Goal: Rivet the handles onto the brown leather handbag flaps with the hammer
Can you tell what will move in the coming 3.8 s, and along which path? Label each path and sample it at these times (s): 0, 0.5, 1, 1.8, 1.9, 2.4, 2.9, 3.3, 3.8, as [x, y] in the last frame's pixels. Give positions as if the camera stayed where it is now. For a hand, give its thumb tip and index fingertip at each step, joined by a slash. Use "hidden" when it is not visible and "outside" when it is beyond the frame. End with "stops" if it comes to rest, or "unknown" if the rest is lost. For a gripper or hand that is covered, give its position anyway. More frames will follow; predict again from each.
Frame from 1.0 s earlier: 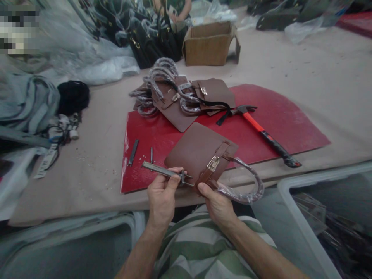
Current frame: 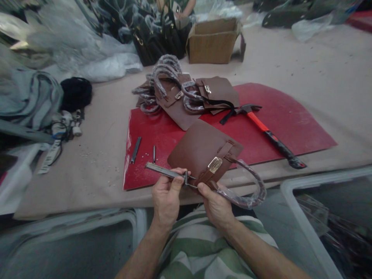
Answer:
brown leather handbag panel with wrapped handle: [206, 154] [206, 156] [198, 151] [195, 147] [195, 147] [194, 149] stops
two-pronged metal punch: [169, 173] [170, 172] [160, 159] [160, 152] [161, 151] [169, 156] [176, 159] stops
left hand: [180, 176]/[181, 172] [184, 175]/[184, 172] [174, 162]/[175, 159] [171, 157]/[171, 153] [171, 156]/[172, 153] [176, 161]/[178, 158] [181, 164]/[182, 160] [183, 165]/[184, 160] [181, 164]/[183, 163]
right hand: [199, 182]/[197, 175] [198, 182]/[197, 172] [191, 179]/[185, 179] [180, 169]/[179, 170] [179, 169]/[177, 169] [180, 178]/[179, 174] [208, 201]/[203, 204] [267, 129]/[269, 127] [265, 119]/[267, 131]

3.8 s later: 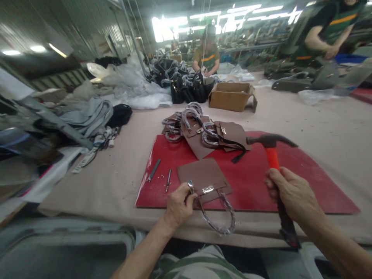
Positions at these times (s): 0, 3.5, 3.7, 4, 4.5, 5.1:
brown leather handbag panel with wrapped handle: [205, 183] hidden [197, 184] [200, 185] [207, 181] [204, 183]
two-pronged metal punch: [191, 188] hidden hidden [180, 179] [203, 173] [200, 168]
claw hammer with orange and black handle: [278, 182] [270, 195] stops

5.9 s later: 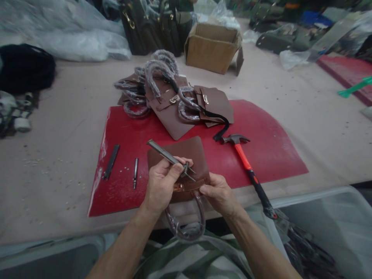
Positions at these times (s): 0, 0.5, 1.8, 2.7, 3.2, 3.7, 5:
brown leather handbag panel with wrapped handle: [185, 167] [178, 168] [182, 169] [186, 176] [183, 174] [176, 171] [166, 171]
two-pronged metal punch: [170, 157] [165, 156] [178, 161] [191, 172] [184, 168] [185, 167] [202, 185]
claw hammer with orange and black handle: [249, 170] [249, 170] [249, 170] [249, 170] [249, 170] [249, 170] [253, 184]
left hand: [183, 163]/[186, 163] [181, 163]/[183, 163] [188, 166]/[189, 166] [195, 174]/[194, 171] [190, 171]/[190, 169] [188, 174]/[191, 170] [196, 183]/[199, 184]
right hand: [202, 187]/[196, 187] [193, 181]/[189, 179] [201, 196]/[192, 186] [203, 194]/[198, 194] [200, 192]/[195, 193] [193, 190]/[192, 194] [250, 174]/[252, 181]

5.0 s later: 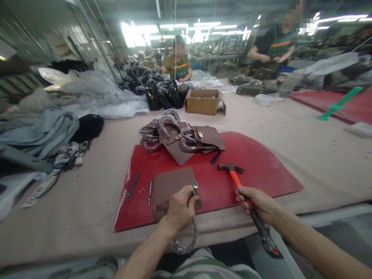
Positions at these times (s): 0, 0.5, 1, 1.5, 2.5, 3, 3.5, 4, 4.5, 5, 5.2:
two-pronged metal punch: [195, 190] [193, 192] [195, 188] [194, 188] [100, 192] [107, 196] stops
claw hammer with orange and black handle: [245, 198] [243, 198] [252, 191] [238, 184] stops
left hand: [195, 196]/[197, 196] [194, 196]/[196, 199] [194, 197]/[196, 199] [194, 196]/[196, 196] [103, 201]/[97, 209] [166, 207]/[164, 207] [157, 211]/[165, 210] [154, 215]/[166, 208] [151, 206]/[158, 200] [135, 187]/[130, 188] [136, 187]/[131, 189]
right hand: [237, 187]/[239, 193] [239, 197]/[252, 207] [241, 193]/[251, 203] [211, 189]/[210, 184] [198, 203]/[198, 195] [189, 200]/[189, 198] [189, 207]/[189, 206] [194, 202]/[186, 198] [198, 196]/[192, 191] stops

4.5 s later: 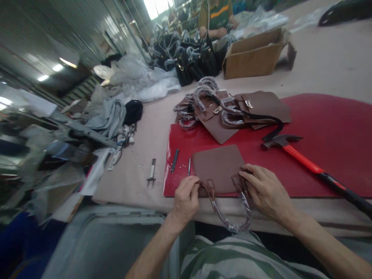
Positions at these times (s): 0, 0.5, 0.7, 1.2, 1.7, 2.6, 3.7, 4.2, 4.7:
claw hammer with orange and black handle: [319, 171] [319, 171] [319, 171] [319, 171] [319, 171] [319, 171] [319, 172] [326, 185] [317, 181]
flat black metal punch: [175, 160] [175, 159] [176, 158] [186, 166] [201, 174] [208, 179] [215, 178] stops
left hand: [193, 184]/[200, 179] [176, 164]/[172, 165] [177, 165]/[173, 166] [191, 171]/[187, 168] [209, 177]/[207, 174] [214, 180]/[216, 177] [218, 182]/[220, 179] stops
right hand: [248, 180]/[238, 174] [246, 180]/[237, 173] [246, 180]/[237, 174] [245, 180]/[236, 173] [243, 180]/[235, 173] [243, 179]/[236, 173] [309, 168]/[319, 173] [308, 186]/[322, 205] unknown

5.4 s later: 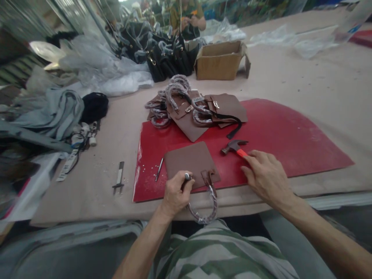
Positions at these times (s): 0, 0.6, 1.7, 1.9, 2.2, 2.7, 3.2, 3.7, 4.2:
claw hammer with orange and black handle: [259, 165] [262, 171] [262, 171] [262, 171] [262, 167] [268, 191] [265, 172] [265, 170] [266, 163]
flat black metal punch: [188, 177] [179, 175] [189, 177] [190, 177] [191, 176] [194, 177] [195, 176] [194, 176] [191, 175]
right hand: [242, 166]/[242, 162] [208, 182]/[209, 177] [208, 184]/[210, 178] [216, 182]/[215, 175] [250, 163]/[256, 160] [251, 175]/[259, 182] [250, 179]/[260, 188] [253, 166]/[262, 177] [210, 180]/[207, 167]

